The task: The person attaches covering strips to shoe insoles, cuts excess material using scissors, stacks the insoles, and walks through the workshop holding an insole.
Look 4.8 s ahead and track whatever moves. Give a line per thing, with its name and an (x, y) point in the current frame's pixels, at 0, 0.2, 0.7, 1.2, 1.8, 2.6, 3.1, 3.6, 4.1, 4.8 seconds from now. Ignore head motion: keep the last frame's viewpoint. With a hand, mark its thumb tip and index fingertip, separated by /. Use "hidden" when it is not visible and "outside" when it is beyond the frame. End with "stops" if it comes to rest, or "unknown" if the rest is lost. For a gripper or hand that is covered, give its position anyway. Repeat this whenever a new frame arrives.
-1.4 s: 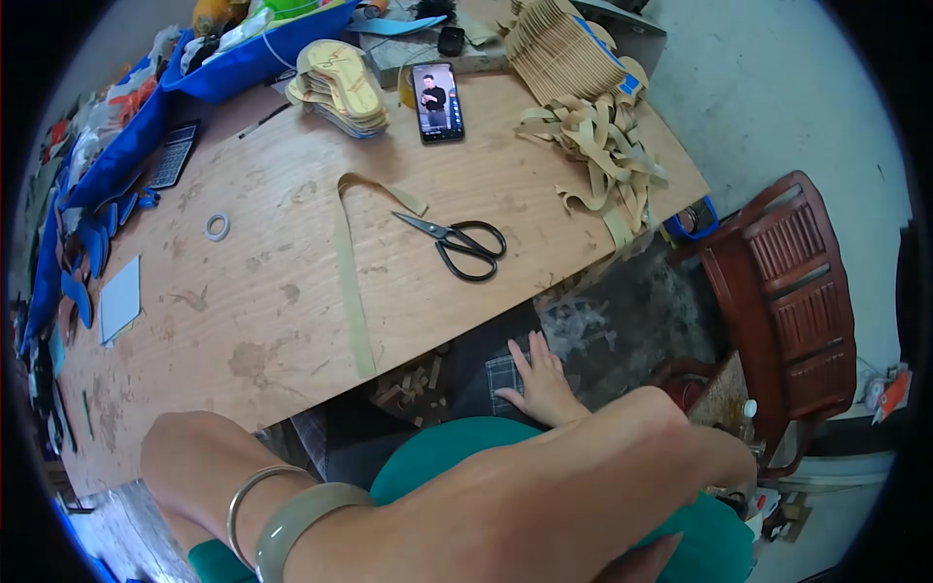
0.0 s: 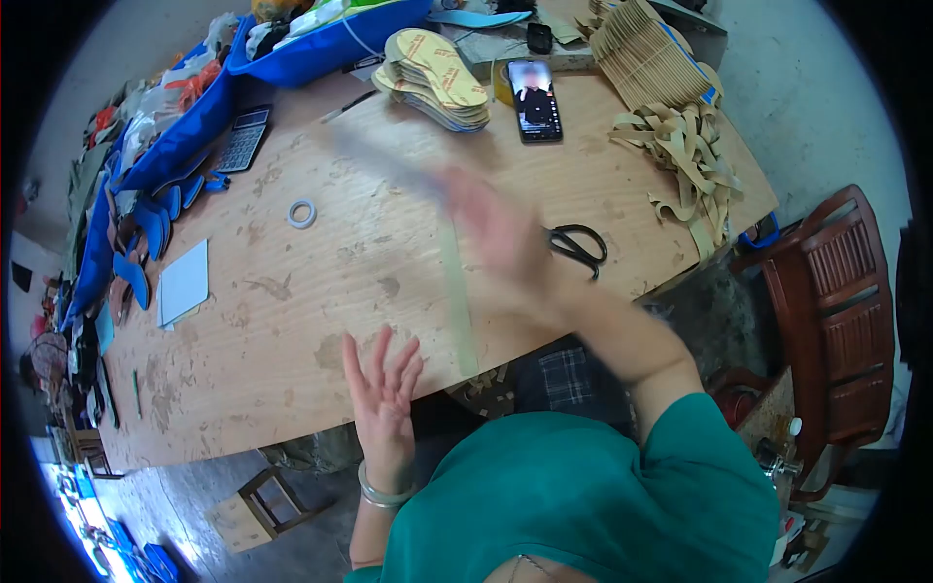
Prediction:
blue insole with tan toe cover and edging, marked 36: (394, 166) (296, 352) (319, 330) stops
blue insole with tan toe cover and yellow underside: (440, 67) (440, 67) (440, 67) (440, 67) (440, 67) (439, 62) (415, 39) (456, 380) (441, 319) (465, 326)
long tan covering strip: (455, 277) (455, 277) (461, 233) (490, 254) (507, 265) (532, 308) (476, 403) (523, 331) (536, 283) (548, 341)
left hand: (386, 373)/(366, 330) (348, 349)/(325, 330) (390, 363)/(361, 335) (422, 363)/(399, 316) (427, 377)/(439, 334) (416, 456)/(430, 441) (404, 379)/(376, 324) (486, 390)/(473, 338) (479, 331)/(480, 299) (478, 326)/(480, 309)
right hand: (457, 208)/(440, 174) (421, 397)/(391, 385) (469, 366)/(465, 359) (454, 338)/(454, 324) (479, 391)/(477, 382) (444, 120)/(445, 90) (479, 70)/(472, 38) (557, 326)/(534, 307) (544, 284)/(518, 272) (526, 314)/(517, 308)

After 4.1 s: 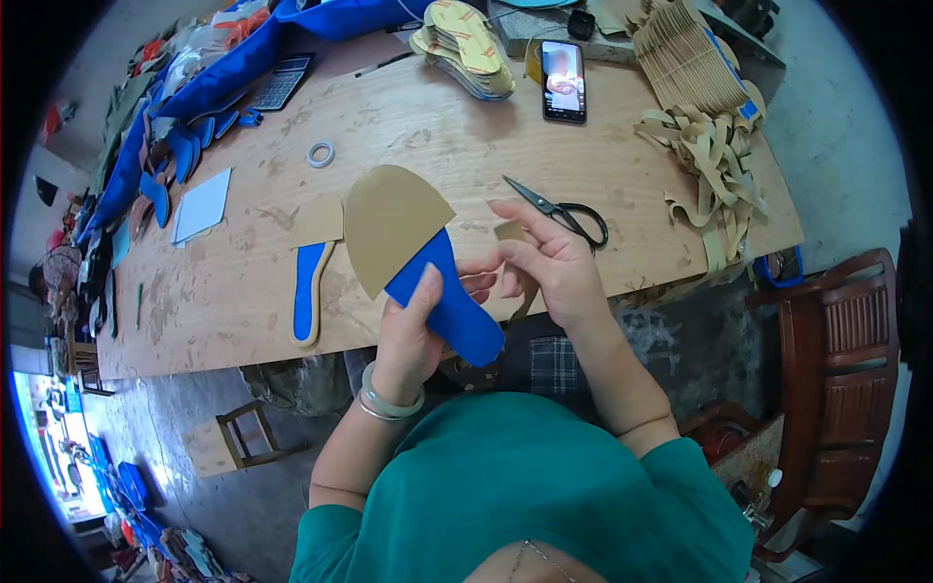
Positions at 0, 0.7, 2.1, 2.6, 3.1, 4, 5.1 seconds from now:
blue insole with tan toe cover and yellow underside: (423, 265) (444, 277) (446, 270) (448, 274) (445, 283) (453, 287) (422, 266)
long tan covering strip: (515, 240) (512, 298) (494, 287) (492, 285) (499, 301) (505, 304) (453, 266)
left hand: (440, 270)/(454, 245) (443, 268)/(451, 254) (435, 262)/(437, 238) (449, 269)/(450, 241) (462, 280)/(463, 255) (475, 300)/(489, 270) (432, 269)/(455, 251)
right hand: (516, 239)/(494, 223) (490, 262)/(483, 256) (487, 255)/(476, 244) (484, 258)/(482, 257) (489, 275)/(499, 270) (485, 270)/(472, 255) (457, 294)/(457, 287)

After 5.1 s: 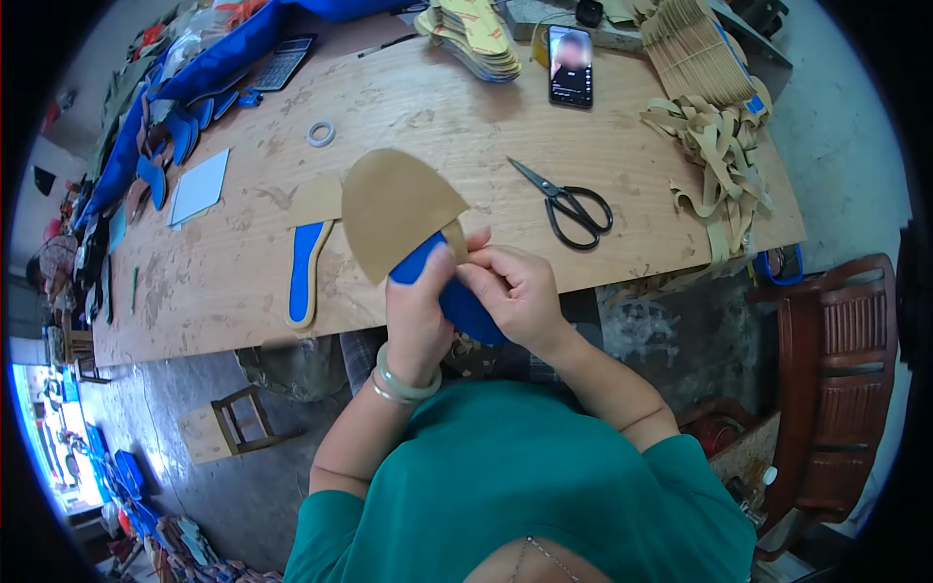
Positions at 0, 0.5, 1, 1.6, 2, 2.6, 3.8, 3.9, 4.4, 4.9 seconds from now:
blue insole with tan toe cover and yellow underside: (423, 245) (463, 264) (417, 243) (384, 259) (379, 243) (335, 248) (277, 348) (289, 344) (371, 319) (433, 287)
long tan covering strip: (456, 243) (505, 310) (464, 272) (447, 290) (413, 244) (462, 287) (461, 378) (422, 369) (451, 227) (462, 236)
left hand: (435, 244)/(459, 228) (487, 275)/(482, 253) (459, 261)/(466, 236) (423, 275)/(432, 254) (431, 258)/(441, 237) (368, 253)/(391, 229) (379, 316)/(354, 281) (390, 329)/(379, 303) (421, 289)/(425, 278) (426, 222)/(447, 219)
right hand: (460, 273)/(459, 266) (495, 254)/(493, 246) (480, 280)/(473, 253) (478, 303)/(474, 285) (455, 281)/(448, 269) (488, 280)/(477, 270) (372, 317)/(374, 304) (355, 307)/(353, 295) (422, 198)/(425, 170) (446, 187)/(441, 170)

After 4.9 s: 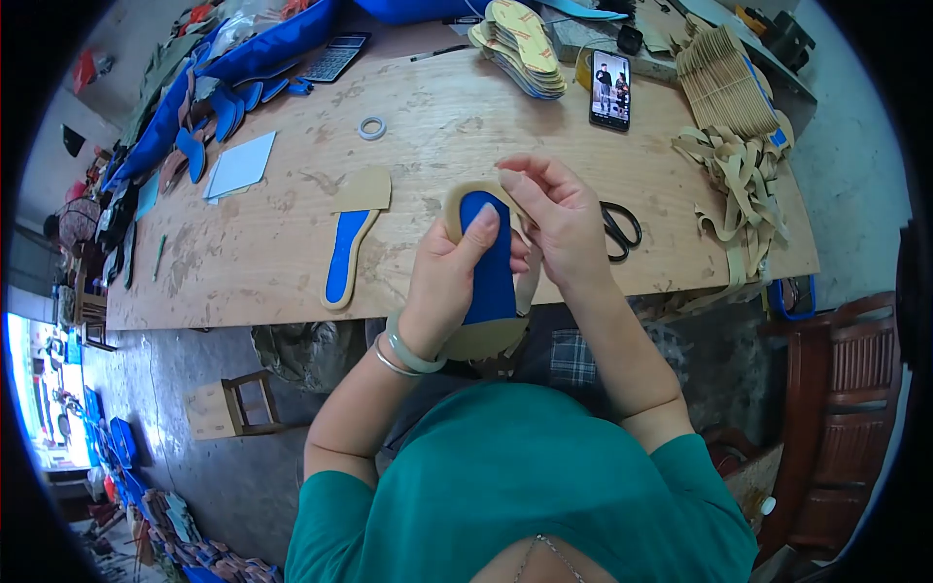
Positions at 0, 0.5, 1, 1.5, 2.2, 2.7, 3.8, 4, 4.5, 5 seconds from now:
blue insole with tan toe cover and yellow underside: (487, 271) (477, 262) (479, 266) (464, 289) (455, 299) (450, 289) (427, 290) (453, 287) (490, 258) (485, 240)
long tan covering strip: (520, 226) (499, 244) (474, 231) (513, 283) (514, 302) (497, 280) (499, 294) (525, 298) (552, 259) (566, 234)
black-handled scissors: (609, 222) (609, 222) (609, 222) (609, 222) (609, 222) (609, 222) (597, 282) (559, 287) (579, 194) (601, 323)
left hand: (489, 210)/(504, 212) (447, 193)/(482, 190) (492, 231)/(516, 230) (436, 245)/(471, 245) (439, 268)/(471, 268) (491, 273)/(502, 254) (467, 280)/(473, 269) (499, 283)/(506, 271) (532, 266)/(536, 265) (531, 244)/(532, 230)
right hand: (511, 180)/(507, 167) (519, 255)/(513, 242) (510, 254)/(503, 247) (536, 299)/(538, 282) (541, 313)/(538, 298) (522, 286)/(516, 275) (576, 319)/(580, 259) (549, 309)/(566, 244) (570, 226)/(572, 173) (595, 360)/(586, 295)

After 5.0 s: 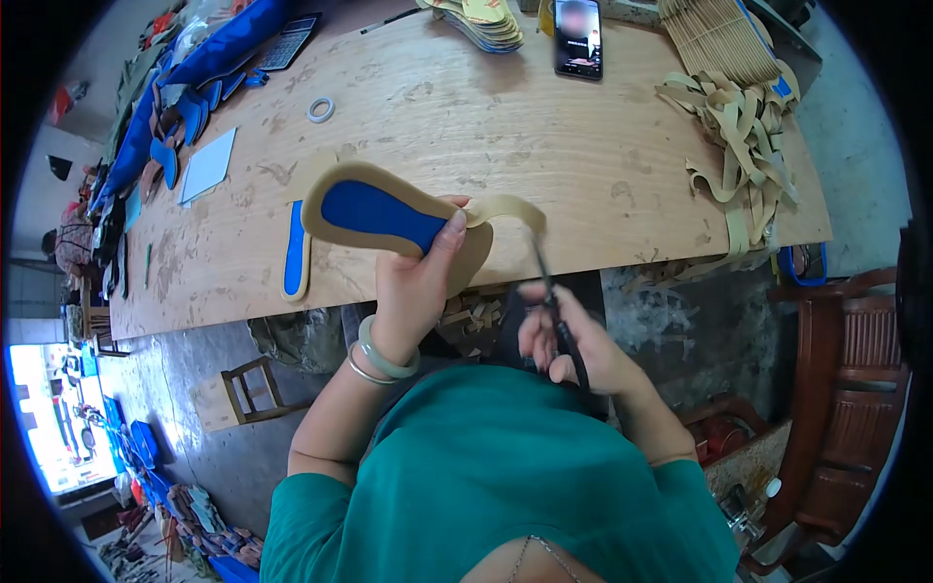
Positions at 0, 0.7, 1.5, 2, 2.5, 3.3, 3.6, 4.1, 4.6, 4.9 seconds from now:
blue insole with tan toe cover and yellow underside: (405, 223) (480, 311) (461, 316) (329, 318) (328, 325) (350, 430) (362, 485) (369, 426) (410, 361) (430, 318)
long tan covering strip: (503, 206) (521, 227) (495, 287) (393, 289) (399, 293) (460, 378) (459, 393) (444, 345) (468, 312) (476, 295)
black-handled scissors: (554, 309) (531, 305) (532, 333) (608, 287) (570, 196) stops
left hand: (459, 222)/(463, 205) (495, 268)/(494, 233) (488, 302)/(491, 287) (377, 296)/(376, 285) (387, 302)/(384, 291) (443, 383)/(450, 362) (449, 421)/(448, 379) (449, 391)/(438, 338) (475, 365)/(461, 307) (482, 346)/(473, 292)
right hand: (544, 356)/(536, 276) (512, 353)/(525, 303) (524, 371)/(535, 334) (614, 306)/(625, 268) (577, 289)/(580, 265) (473, 394)/(470, 363) (475, 411)/(482, 393) (481, 399)/(479, 393) (482, 337)/(487, 337) (486, 319)/(495, 321)

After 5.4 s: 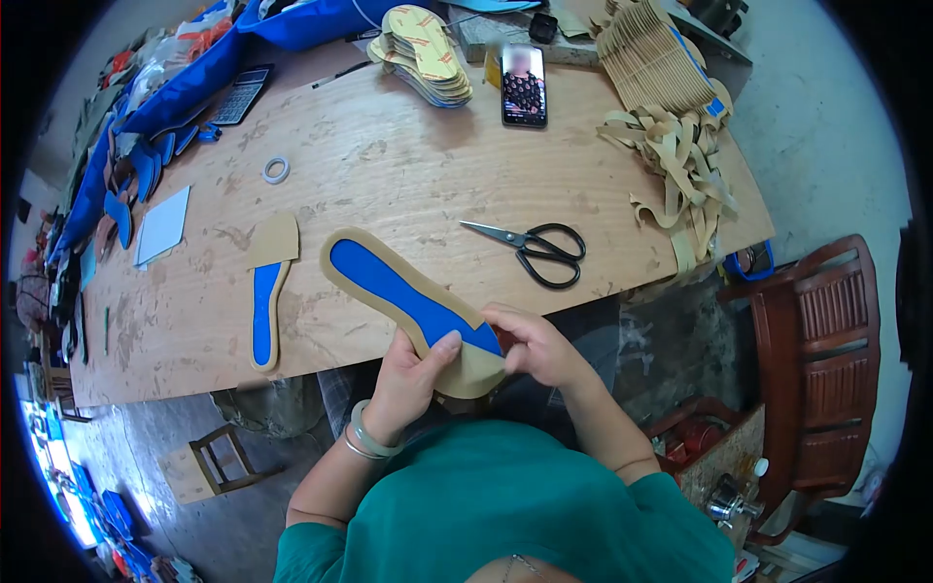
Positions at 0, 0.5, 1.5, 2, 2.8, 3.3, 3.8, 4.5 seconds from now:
blue insole with tan toe cover and yellow underside: (420, 309) (432, 306) (418, 310) (255, 288) (269, 269) (277, 287) stops
left hand: (459, 337)/(448, 302) (430, 290)/(464, 299) (421, 319)/(485, 306) (275, 309)/(240, 283) (281, 289)/(252, 278) (488, 329)/(495, 301) (526, 363)/(532, 332) (499, 428)/(510, 389)
right hand: (475, 347)/(481, 342) (482, 343)/(487, 351) (456, 447)/(435, 412) (464, 390)/(453, 372) (480, 383)/(472, 371) (424, 440)/(414, 408) (412, 460)/(418, 423) (447, 457)/(422, 412)

